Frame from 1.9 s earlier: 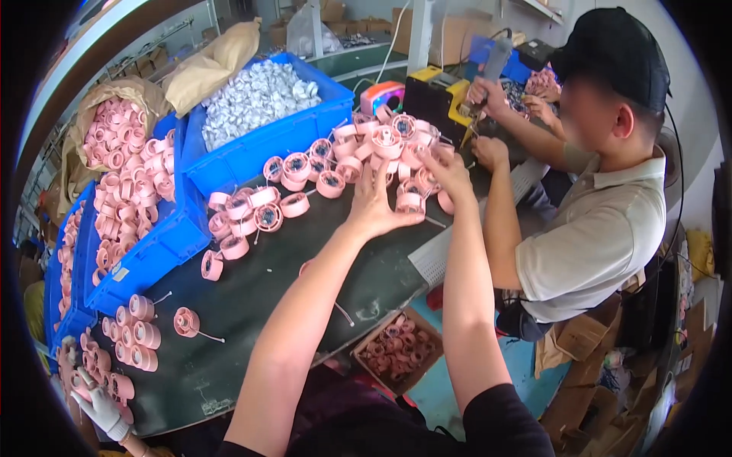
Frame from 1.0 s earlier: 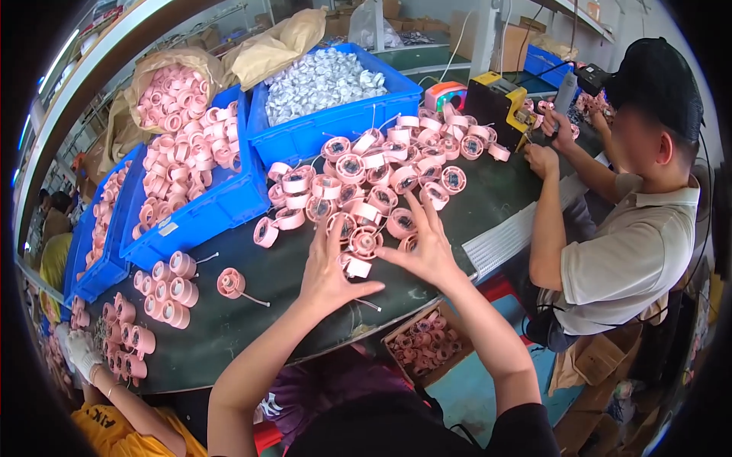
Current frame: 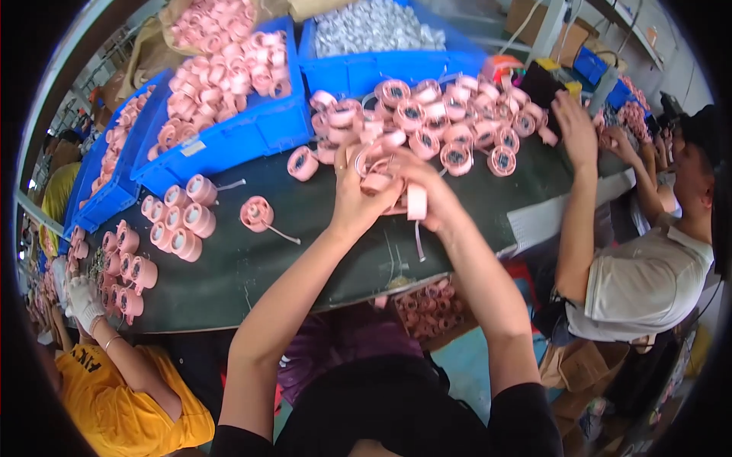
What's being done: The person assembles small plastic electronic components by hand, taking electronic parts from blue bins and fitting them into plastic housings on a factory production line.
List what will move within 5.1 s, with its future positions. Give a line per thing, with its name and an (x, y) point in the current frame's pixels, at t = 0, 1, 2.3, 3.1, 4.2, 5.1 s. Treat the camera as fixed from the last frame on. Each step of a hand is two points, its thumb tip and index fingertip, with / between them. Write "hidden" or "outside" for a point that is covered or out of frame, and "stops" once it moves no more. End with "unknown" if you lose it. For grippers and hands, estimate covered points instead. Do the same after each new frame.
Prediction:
bunch of pink wired housings: (383, 177) (452, 303) hidden hidden hidden hidden
bunch of pink wired housings: hidden hidden (437, 152) (441, 164) (458, 308) hidden
left hand: (398, 185)/(385, 144) (464, 303)/(449, 283) (458, 167)/(428, 123) (462, 181)/(442, 127) (465, 327)/(467, 294) (423, 158)/(400, 102)
right hand: (397, 167)/(387, 147) (463, 307)/(449, 302) (436, 134)/(428, 131) (455, 137)/(444, 124) (468, 301)/(469, 297) (486, 102)/(504, 88)

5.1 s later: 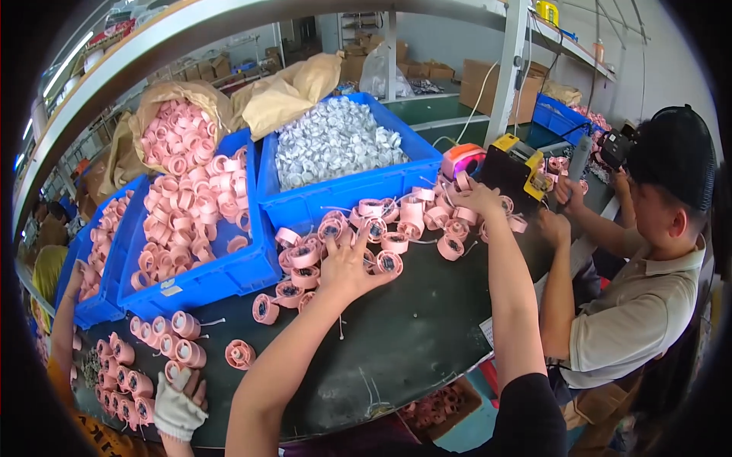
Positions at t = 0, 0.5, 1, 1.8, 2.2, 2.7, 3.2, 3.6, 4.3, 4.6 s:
bunch of pink wired housings: hidden (413, 275) (387, 307) (354, 299) (398, 318) (482, 414) (454, 398) hidden hidden hidden
bunch of pink wired housings: hidden hidden hidden hidden hidden (345, 277) (345, 277) (345, 277) (346, 295) (344, 302)
left hand: (393, 279)/(365, 225) (415, 302)/(383, 244) (399, 360)/(369, 285) (368, 311)/(326, 274) (413, 347)/(380, 297) (484, 430)/(489, 402) (458, 413)/(456, 399) (337, 313)/(287, 270) (355, 322)/(327, 277) (357, 321)/(324, 274)
right hand: (452, 200)/(468, 178) (411, 249)/(422, 235) (386, 299)/(400, 244) (343, 292)/(353, 260) (393, 315)/(414, 267) (479, 414)/(488, 397) (457, 395)/(459, 389) (413, 256)/(436, 223) (343, 279)/(339, 263) (348, 280)/(335, 270)

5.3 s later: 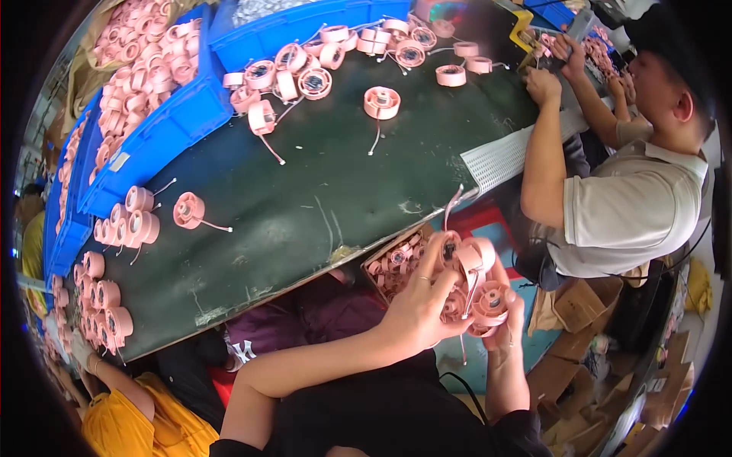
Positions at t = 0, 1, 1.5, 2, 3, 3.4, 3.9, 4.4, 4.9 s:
bunch of pink wired housings: (280, 89) (293, 76) (287, 103) (295, 120) (462, 285) (429, 276) hidden hidden hidden
bunch of pink wired housings: hidden hidden hidden hidden hidden hidden hidden (286, 119) (316, 163)
small bunch of pink wired housings: hidden hidden hidden hidden hidden hidden hidden (325, 119) (357, 153)
left hand: (465, 316)/(460, 273) (308, 120)/(268, 66) (304, 139)/(282, 81) (322, 149)/(292, 97) (471, 317)/(468, 267) (436, 264)/(425, 257) (318, 164)/(271, 93) (310, 132)/(293, 87) (328, 166)/(320, 134)
right hand: (511, 284)/(484, 248) (330, 125)/(343, 53) (320, 140)/(296, 78) (317, 136)/(300, 91) (450, 296)/(476, 259) (433, 271)/(439, 256) (328, 145)/(311, 68) (310, 121)/(305, 93) (349, 187)/(335, 129)

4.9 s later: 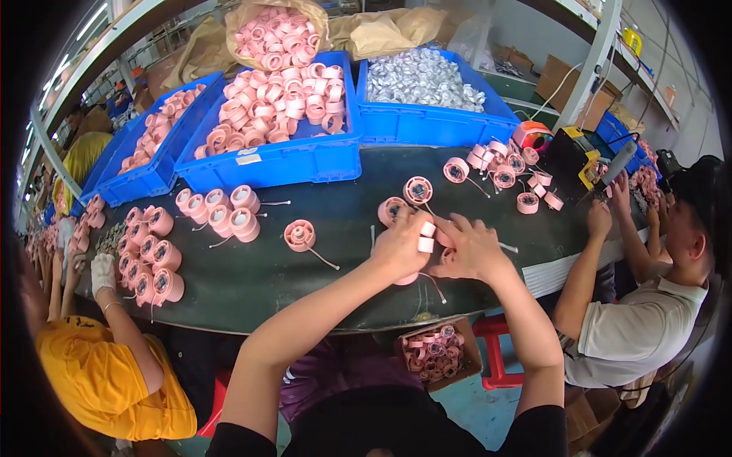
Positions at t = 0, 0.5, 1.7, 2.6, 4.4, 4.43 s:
bunch of pink wired housings: (416, 242) (387, 229) (447, 369) hidden hidden hidden
small bunch of pink wired housings: (448, 246) (447, 251) (476, 378) hidden hidden hidden
left hand: (423, 248)/(427, 222) (404, 223)/(389, 197) (458, 377)/(459, 357) (381, 282)/(377, 275) (423, 115)/(396, 126) (422, 114)/(396, 128)
right hand: (434, 270)/(437, 221) (440, 277)/(441, 226) (483, 371)/(475, 372) (429, 194)/(428, 179) (431, 114)/(450, 128) (426, 111)/(446, 130)

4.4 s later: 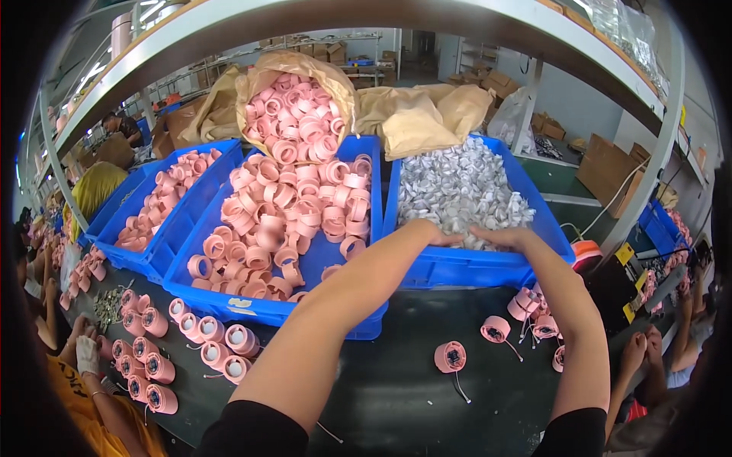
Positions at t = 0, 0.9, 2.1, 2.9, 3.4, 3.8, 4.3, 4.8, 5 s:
handful of white fan blades: (462, 231) (464, 239) (453, 268) (389, 371) stops
handful of white fan blades: hidden hidden hidden hidden (449, 221) (451, 230) (454, 228) (495, 230) (489, 226)
left hand: (463, 236)/(431, 243) (478, 232)/(461, 240) (477, 294)/(432, 223) (376, 376)/(376, 346) (445, 246)/(426, 205) (453, 262)/(433, 218) (463, 257)/(439, 220) (479, 263)/(476, 252) (480, 250)/(477, 241)
right hand: (468, 231)/(486, 244) (463, 216)/(459, 229) (467, 259)/(463, 246) (435, 308)/(428, 296) (452, 236)/(461, 197) (450, 250)/(466, 226) (454, 245)/(455, 233) (480, 246)/(466, 233) (469, 238)/(455, 225)

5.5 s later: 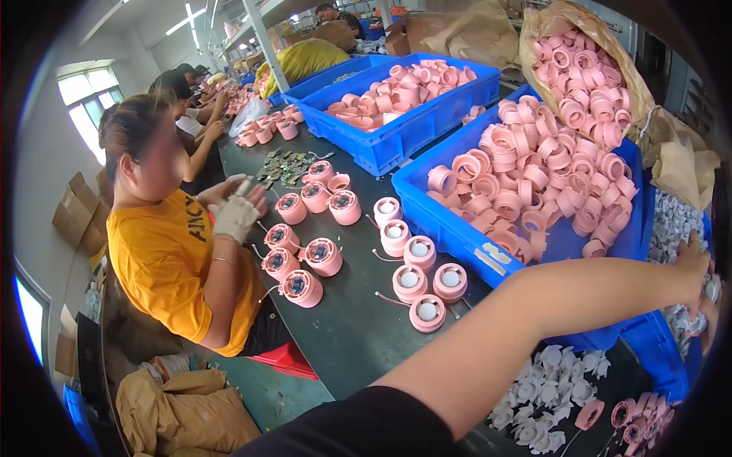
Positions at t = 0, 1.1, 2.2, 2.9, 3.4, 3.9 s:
pink housing with motor and wire: hidden (457, 372) (414, 380) (377, 364) (338, 377) (340, 380)
handful of white fan blades: (698, 303) (595, 354) stops
white fan blade: hidden hidden (438, 428) (425, 409) (370, 390) (362, 389)
left hand: (700, 321)/(699, 265) (455, 375)/(473, 331) (427, 402)/(439, 354) (377, 348)/(399, 339) (338, 366)/(363, 357) (346, 381)/(359, 362)

